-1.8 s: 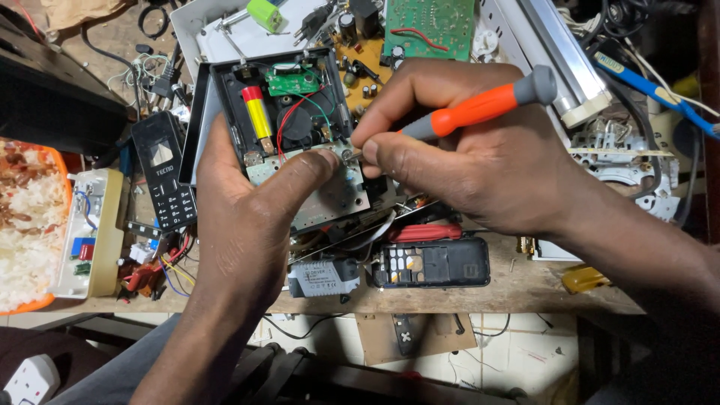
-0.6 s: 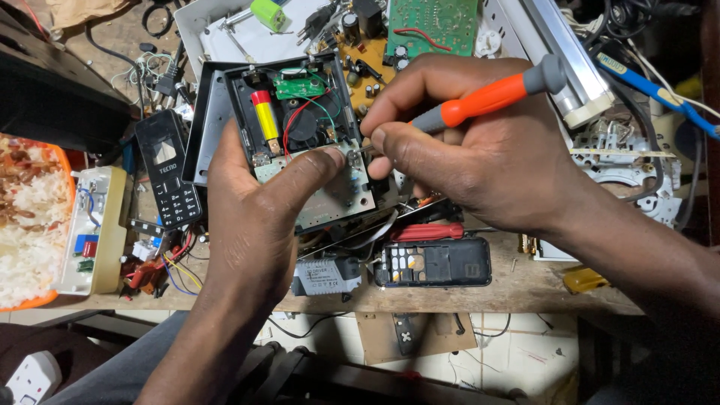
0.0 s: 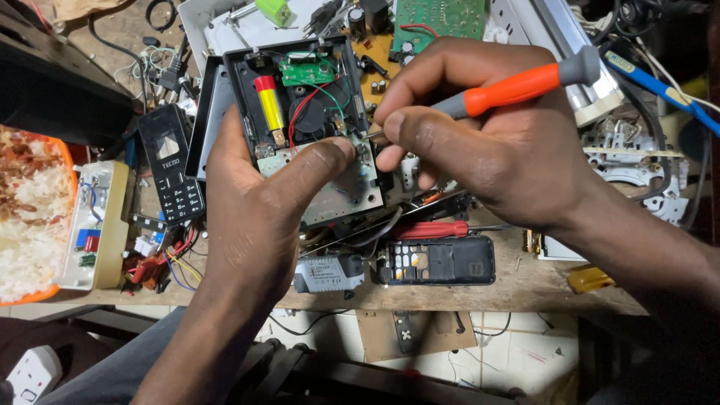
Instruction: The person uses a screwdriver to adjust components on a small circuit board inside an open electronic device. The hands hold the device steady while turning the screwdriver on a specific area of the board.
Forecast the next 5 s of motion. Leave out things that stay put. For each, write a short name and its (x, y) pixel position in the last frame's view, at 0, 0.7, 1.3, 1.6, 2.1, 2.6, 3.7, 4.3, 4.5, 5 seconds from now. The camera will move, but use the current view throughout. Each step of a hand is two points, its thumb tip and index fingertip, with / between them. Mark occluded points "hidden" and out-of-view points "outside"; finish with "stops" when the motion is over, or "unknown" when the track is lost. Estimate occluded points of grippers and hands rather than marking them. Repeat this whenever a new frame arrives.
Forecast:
orange and grey screwdriver: (477, 100) (478, 103) (464, 99) (462, 104) (464, 109) (461, 108) (443, 124) (435, 129) (438, 127) (444, 117)
open black electronic device with circuit board and battery: (303, 133) (302, 133) (302, 137) (303, 139) (311, 143) (312, 145) (317, 158) stops
left hand: (343, 139)/(306, 83) (340, 141)/(306, 88) (340, 145)/(302, 88) (343, 148)/(306, 96) (352, 152)/(318, 108) (349, 144)/(308, 109) (347, 147)/(307, 127) (336, 142)/(306, 132) (323, 128)/(308, 128) (321, 128)/(308, 126)
right hand: (384, 115)/(388, 122) (384, 124)/(391, 132) (377, 124)/(379, 137) (375, 134)/(380, 145) (382, 141)/(391, 150) (383, 139)/(386, 152) (375, 153)/(384, 163) (380, 154)/(387, 166) (381, 155)/(387, 166) (389, 151)/(396, 163)

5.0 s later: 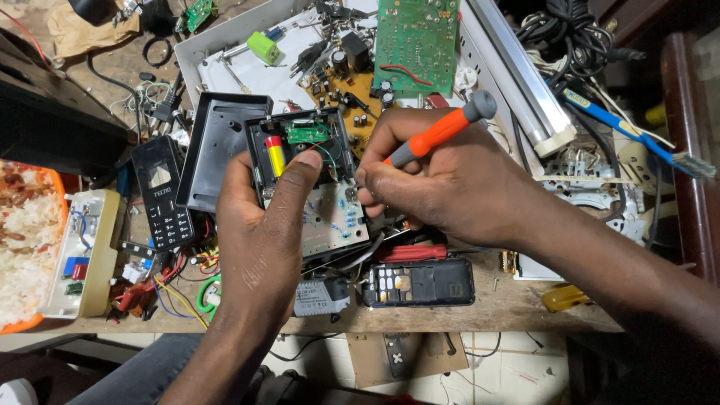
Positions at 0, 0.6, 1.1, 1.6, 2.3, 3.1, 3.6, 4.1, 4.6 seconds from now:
orange and grey screwdriver: (417, 146) (418, 147) (412, 144) (410, 141) (408, 142) (417, 128) (446, 141) (445, 142) (443, 149)
left hand: (307, 156)/(296, 153) (301, 156)/(294, 157) (314, 166)/(296, 165) (313, 171)/(294, 165) (320, 175)/(297, 165) (337, 182)/(304, 155) stops
right hand: (369, 176)/(375, 187) (365, 180)/(368, 186) (359, 175)/(371, 185) (355, 173)/(364, 180) (354, 172)/(364, 178) (352, 175)/(367, 172) (391, 152)/(375, 172) (395, 154)/(381, 172) (385, 158)/(376, 183)

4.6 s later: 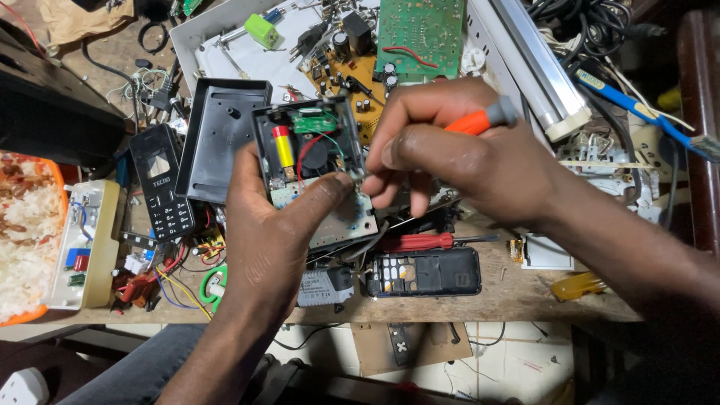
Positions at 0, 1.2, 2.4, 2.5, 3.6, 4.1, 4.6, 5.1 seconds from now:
orange and grey screwdriver: (446, 136) (448, 139) (445, 146) (446, 146) (443, 145) (439, 160) (446, 147) (447, 150)
right hand: (385, 147)/(376, 173) (399, 150)/(388, 180) (393, 153)/(384, 181) (392, 152)/(384, 179) (393, 146)/(386, 172) (388, 160)/(374, 183) (390, 156)/(375, 182) (393, 162)/(380, 185)

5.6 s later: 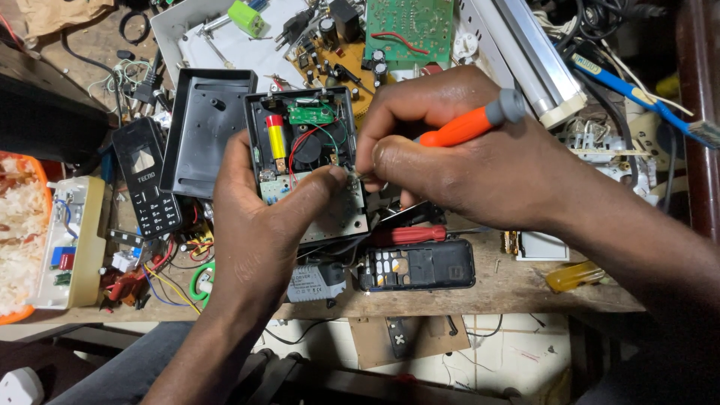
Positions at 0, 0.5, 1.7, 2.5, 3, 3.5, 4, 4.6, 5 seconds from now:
orange and grey screwdriver: (436, 138) (443, 118) (439, 144) (433, 157) (428, 167) (428, 168) (433, 157) (433, 165) (435, 169)
left hand: (334, 170)/(298, 141) (339, 170)/(299, 136) (335, 174)/(297, 144) (327, 166)/(293, 136) (322, 164)/(287, 131) (323, 161)/(286, 142) (333, 166)/(294, 139) (338, 174)/(301, 144) (338, 175)/(301, 144)
right hand: (380, 155)/(364, 178) (387, 138)/(382, 178) (379, 158)/(371, 191) (372, 159)/(371, 186) (374, 155)/(364, 181) (368, 148)/(361, 178) (377, 159)/(374, 182) (383, 174)/(383, 192) (387, 179)/(385, 192)

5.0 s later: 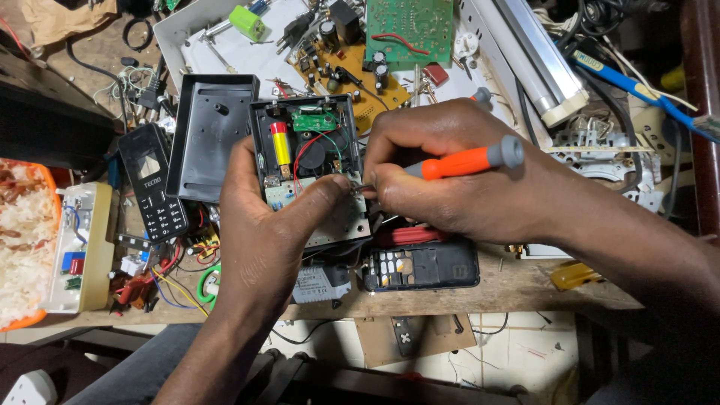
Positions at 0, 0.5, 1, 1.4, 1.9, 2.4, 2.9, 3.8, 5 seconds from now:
orange and grey screwdriver: (434, 169) (438, 167) (436, 164) (432, 174) (430, 183) (433, 173) (441, 166) stops
right hand: (386, 180)/(384, 193) (388, 185)/(388, 197) (384, 180)/(382, 193) (379, 174)/(386, 201) (378, 174)/(379, 200) (384, 166)/(383, 195) (390, 172)/(391, 201) (384, 181)/(396, 207) (378, 173)/(403, 196)

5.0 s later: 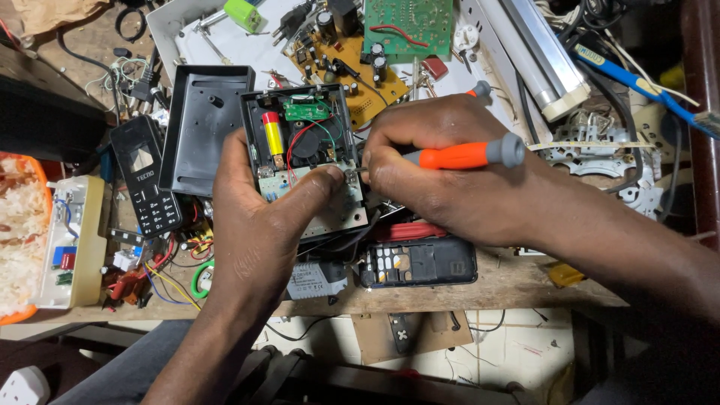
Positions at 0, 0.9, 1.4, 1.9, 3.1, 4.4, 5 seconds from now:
right hand: (374, 165)/(398, 188) (375, 170)/(400, 194) (378, 178)/(398, 198) (373, 166)/(383, 194) (384, 175)/(394, 198) (382, 168)/(393, 190) (374, 165)/(392, 190)

